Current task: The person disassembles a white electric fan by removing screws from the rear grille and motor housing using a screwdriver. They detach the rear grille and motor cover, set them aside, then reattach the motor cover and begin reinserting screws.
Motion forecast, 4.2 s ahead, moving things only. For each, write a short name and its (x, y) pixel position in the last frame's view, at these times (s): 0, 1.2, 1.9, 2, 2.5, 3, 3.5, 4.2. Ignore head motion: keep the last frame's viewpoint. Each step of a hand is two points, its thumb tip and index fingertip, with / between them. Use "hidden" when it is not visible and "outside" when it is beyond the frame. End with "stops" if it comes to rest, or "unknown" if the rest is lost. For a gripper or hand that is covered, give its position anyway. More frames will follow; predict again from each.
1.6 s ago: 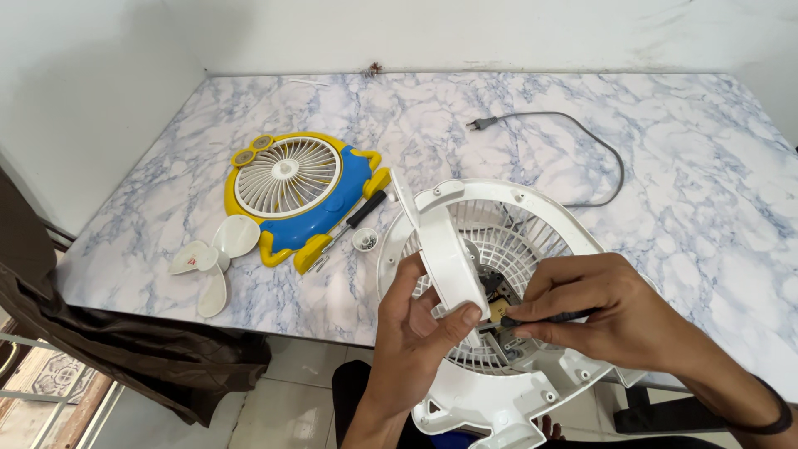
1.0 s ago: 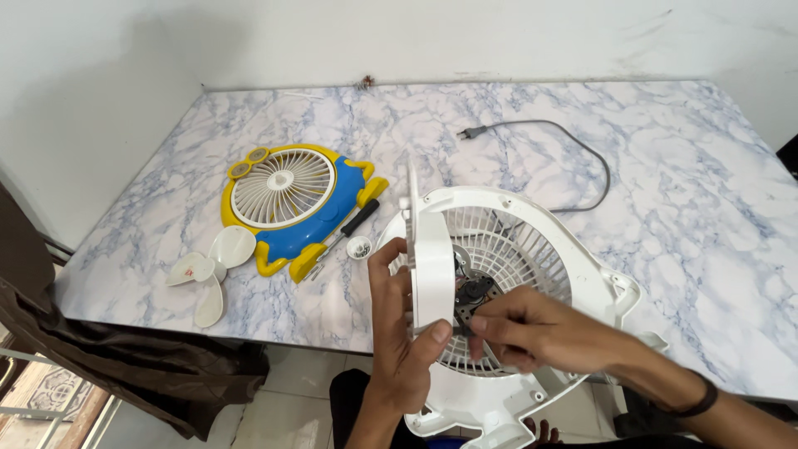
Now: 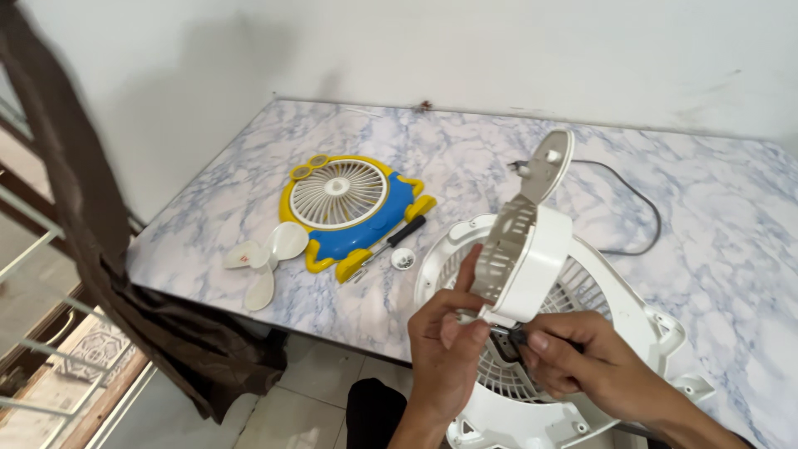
white slotted motor cover: (526, 249) (519, 259) (489, 249) (483, 250) (488, 245) (496, 253) (494, 252) (481, 251)
black-handled screwdriver: (524, 337) (528, 346) (516, 349) (515, 344) (533, 341) (514, 328) (529, 341) (504, 336)
left hand: (487, 323)/(486, 309) (492, 352)/(486, 326) (478, 335)/(474, 322) (475, 335)/(471, 320) (477, 327)/(472, 311) (479, 334)/(472, 316) (477, 332)/(473, 315) (469, 328)/(467, 314)
right hand: (533, 333)/(542, 370) (540, 332)/(532, 372) (520, 350)/(526, 329) (523, 349)/(529, 329) (519, 343)/(514, 329) (523, 330)/(526, 364) (513, 348)/(511, 335) (509, 351)/(512, 330)

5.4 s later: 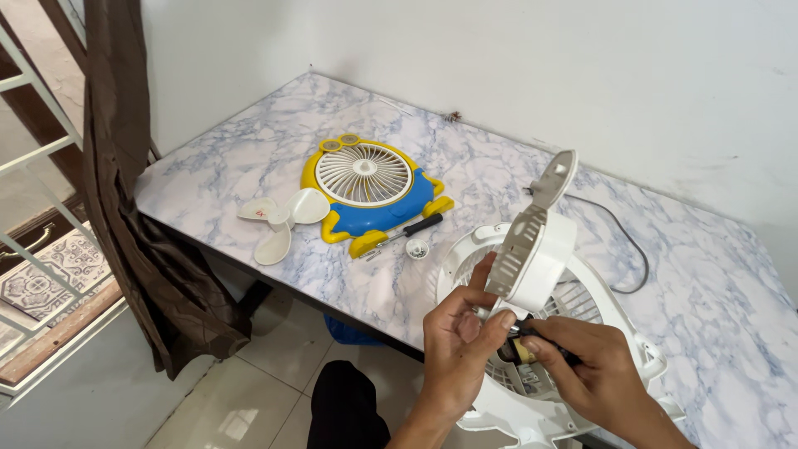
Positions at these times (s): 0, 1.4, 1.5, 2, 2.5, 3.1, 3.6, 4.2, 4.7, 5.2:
white slotted motor cover: (535, 249) (557, 347) (574, 354) (590, 326) (581, 317) (603, 322) (611, 336) (613, 335) (612, 335) (630, 354)
black-handled screwdriver: (539, 339) (663, 350) (663, 377) (607, 362) (716, 352) (744, 403) (650, 410) (775, 421) outside (649, 445)
left hand: (509, 317)/(505, 303) (534, 361)/(527, 334) (548, 372)/(539, 339) (549, 383)/(543, 357) (558, 387)/(525, 368) (562, 392)/(528, 370) (573, 398)/(535, 362) (568, 399)/(534, 366) (568, 402)/(539, 366) (565, 400)/(545, 385)
right hand: (531, 344)/(531, 331) (652, 352)/(643, 349) (656, 375)/(655, 367) (628, 340)/(604, 338) (686, 350)/(657, 341) (714, 402)/(693, 380) (681, 410)/(668, 387) (690, 411)/(672, 401) outside/(691, 413) (627, 447)/(622, 418)

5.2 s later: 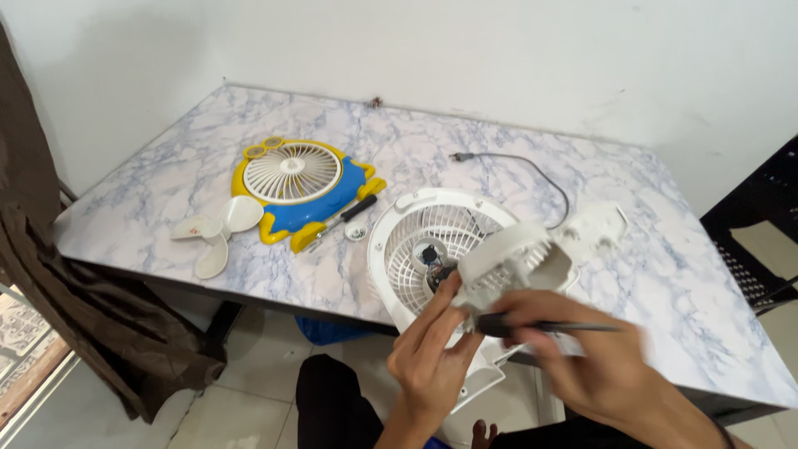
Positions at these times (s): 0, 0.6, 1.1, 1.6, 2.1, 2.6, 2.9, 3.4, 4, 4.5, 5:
white slotted motor cover: (524, 262) (514, 257) (384, 224) (338, 222) (335, 268) (338, 246) (342, 248) (337, 248) stops
black-handled screwdriver: (539, 326) (636, 299) (568, 293) (542, 252) (528, 235) (544, 220) (574, 195) (402, 241) (390, 255) (408, 243) (411, 259)
white fan housing with motor and cord: (454, 277) (454, 277) (454, 277) (467, 270) (475, 273) (504, 238) (510, 230) stops
left hand: (484, 316)/(460, 305) (491, 320)/(458, 305) (393, 287)/(357, 285) (333, 275)/(341, 276) (364, 274)/(348, 255) (349, 258)/(334, 251) (341, 257)/(327, 261) (338, 261)/(317, 251) (332, 258)/(313, 254) (332, 258)/(313, 253) (339, 256)/(314, 246)
right hand: (522, 331)/(518, 311) (625, 289)/(619, 275) (565, 282)/(548, 282) (535, 239)/(525, 257) (519, 222)/(527, 234) (536, 206)/(543, 212) (570, 170)/(571, 183) (399, 228)/(396, 235) (378, 265)/(382, 255) (393, 247)/(400, 241) (405, 255)/(405, 256)

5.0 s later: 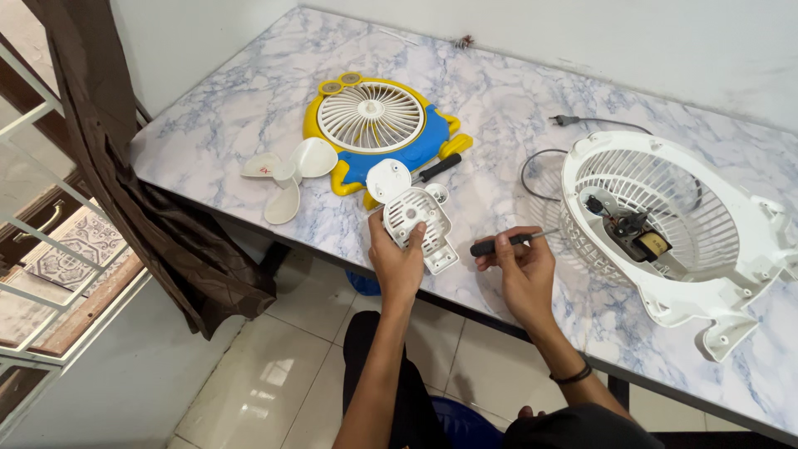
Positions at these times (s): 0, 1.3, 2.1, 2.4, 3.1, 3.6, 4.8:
white slotted motor cover: (413, 215) (411, 222) (423, 216) (422, 211) (424, 211) (425, 213) (413, 197)
black-handled screwdriver: (506, 242) (495, 247) (536, 217) (501, 220) (480, 237) (492, 235) (510, 230)
left hand: (422, 226)/(394, 210) (418, 228)/(385, 221) (428, 230)/(398, 206) (428, 231)/(396, 203) (429, 226)/(404, 189) (431, 227)/(406, 193) (426, 210)/(407, 196)
right hand: (501, 236)/(500, 237) (484, 235)/(488, 241) (521, 217)/(524, 209) (489, 221)/(489, 216) (473, 233)/(465, 237) (478, 235)/(478, 228) (504, 225)/(499, 226)

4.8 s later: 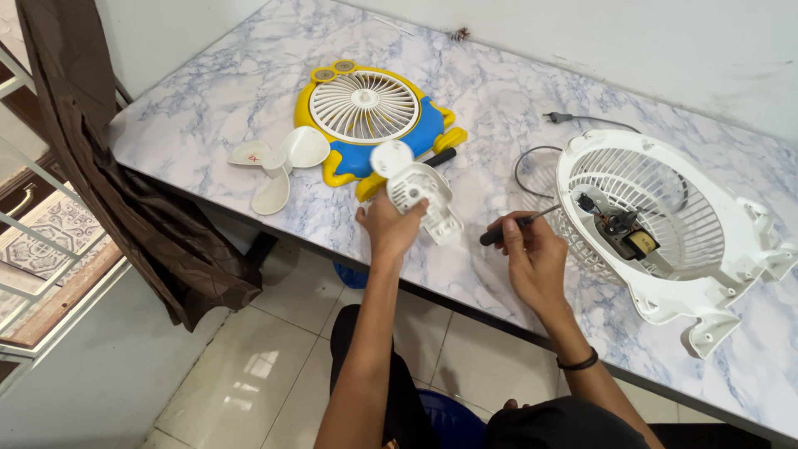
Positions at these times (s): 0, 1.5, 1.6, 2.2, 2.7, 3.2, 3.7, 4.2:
white slotted motor cover: (415, 190) (391, 204) (392, 203) (394, 204) (392, 208) (390, 206) (392, 205) (387, 209)
black-handled screwdriver: (514, 226) (484, 232) (491, 231) (517, 259) (528, 255) (481, 186) (619, 267) outside
left hand: (427, 203)/(409, 188) (398, 204)/(381, 190) (397, 205)/(382, 191) (398, 209)/(385, 194) (397, 210)/(384, 201) (392, 210)/(378, 201) (393, 210)/(379, 201) (387, 206)/(356, 193)
right hand: (508, 221)/(502, 222) (470, 229)/(471, 239) (477, 228)/(482, 246) (504, 266)/(505, 254) (519, 259)/(519, 245) (472, 190)/(474, 183) (591, 266)/(590, 244) (786, 202)/outside

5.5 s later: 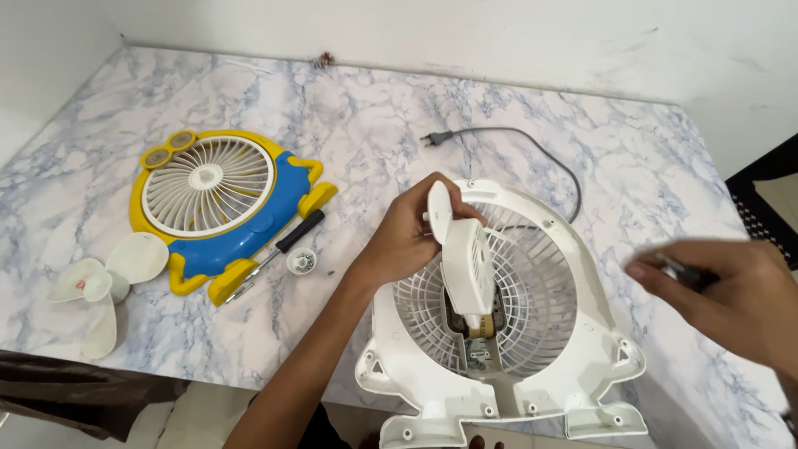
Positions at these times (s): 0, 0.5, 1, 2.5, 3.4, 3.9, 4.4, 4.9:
white slotted motor cover: (464, 259) (489, 257) (531, 251) (456, 325) (461, 332) stops
black-handled screwdriver: (683, 273) (532, 248) (582, 249) (481, 324) (541, 292) (536, 294) stops
white fan housing with motor and cord: (493, 312) (493, 312) (491, 312) (469, 338) stops
left hand: (472, 232)/(462, 211) (503, 221)/(500, 193) (410, 258)/(400, 214) (416, 292)/(411, 251) (441, 386)/(467, 290) (442, 381)/(456, 288) (444, 386)/(464, 290) (445, 393)/(460, 293)
right hand: (636, 276)/(641, 265) (504, 332)/(470, 184) (540, 308)/(537, 198) (467, 389)/(452, 277) (507, 312)/(497, 269) (510, 303)/(494, 270) (501, 305)/(491, 276) (504, 305)/(490, 274)

